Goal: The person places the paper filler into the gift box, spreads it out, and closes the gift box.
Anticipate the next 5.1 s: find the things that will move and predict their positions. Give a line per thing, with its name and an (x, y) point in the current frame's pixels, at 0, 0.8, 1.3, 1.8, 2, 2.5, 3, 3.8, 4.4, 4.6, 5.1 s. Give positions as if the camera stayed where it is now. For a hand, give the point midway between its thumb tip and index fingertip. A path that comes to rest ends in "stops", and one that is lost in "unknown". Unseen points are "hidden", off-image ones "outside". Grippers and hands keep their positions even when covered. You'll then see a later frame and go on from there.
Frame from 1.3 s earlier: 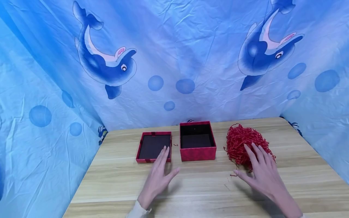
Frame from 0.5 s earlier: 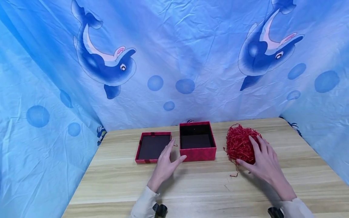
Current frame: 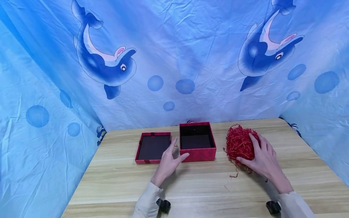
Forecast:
red shredded paper filler bundle: (244, 145) (244, 146) (244, 145) (244, 144) (244, 143) (245, 139) (242, 134) (235, 127) (226, 124) (222, 124) (210, 126)
right hand: (243, 146) (242, 144) (245, 146) (247, 145) (248, 144) (250, 139) (248, 136) (240, 128) (231, 125) (227, 125) (215, 126)

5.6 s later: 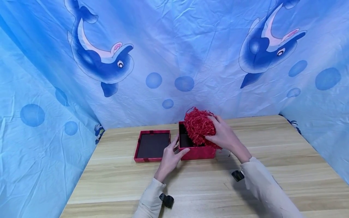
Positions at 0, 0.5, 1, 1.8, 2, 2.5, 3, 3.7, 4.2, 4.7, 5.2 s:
red shredded paper filler bundle: (200, 127) (195, 129) (195, 133) (194, 134) (194, 135) (193, 135) (193, 135) (194, 133) stops
right hand: (204, 126) (197, 126) (193, 126) (193, 133) (189, 133) (187, 134) (189, 134) (191, 146) (189, 147) (183, 153) (179, 138)

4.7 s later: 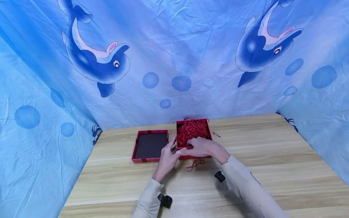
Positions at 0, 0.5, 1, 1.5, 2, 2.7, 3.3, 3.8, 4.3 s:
right hand: (181, 152) (176, 138) (175, 140) (186, 130) (186, 132) (184, 139) (189, 128) (188, 132) (193, 128)

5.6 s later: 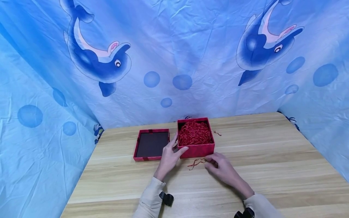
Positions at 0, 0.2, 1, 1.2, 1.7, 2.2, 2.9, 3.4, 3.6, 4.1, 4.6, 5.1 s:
small bunch of long red paper strands: (196, 163) (196, 163) (198, 164) (197, 164) (199, 163) (204, 154) hidden hidden hidden hidden hidden hidden
right hand: (202, 164) (202, 163) (204, 166) (201, 166) (204, 167) (208, 156) (204, 133) (207, 132) (208, 133) (208, 137) (208, 137) (205, 138)

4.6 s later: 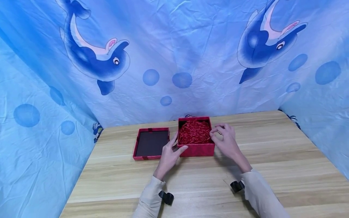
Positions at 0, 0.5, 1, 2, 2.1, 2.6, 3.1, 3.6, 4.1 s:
short red paper strand: (218, 132) (218, 132) (218, 132) (218, 132) (218, 132) (218, 132) (220, 129) (213, 124) hidden
right hand: (208, 136) (205, 137) (203, 134) (220, 134) (219, 134) (220, 136) (221, 134) (213, 129) (201, 133)

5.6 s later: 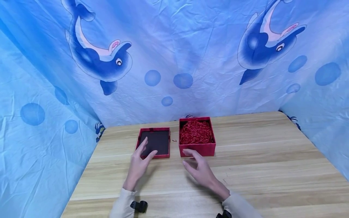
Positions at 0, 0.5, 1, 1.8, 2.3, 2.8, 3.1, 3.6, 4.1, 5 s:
red gift box lid with black lining: (153, 143) (153, 143) (153, 143) (153, 143) (153, 143) (151, 142) (151, 140) (150, 139) (154, 135) (175, 129)
left hand: (148, 146) (140, 149) (136, 151) (136, 152) (136, 152) (135, 152) (133, 152) (132, 150) (136, 146) (158, 140)
right hand: (180, 158) (168, 160) (163, 156) (162, 149) (162, 149) (161, 148) (161, 147) (161, 146) (165, 142) (187, 137)

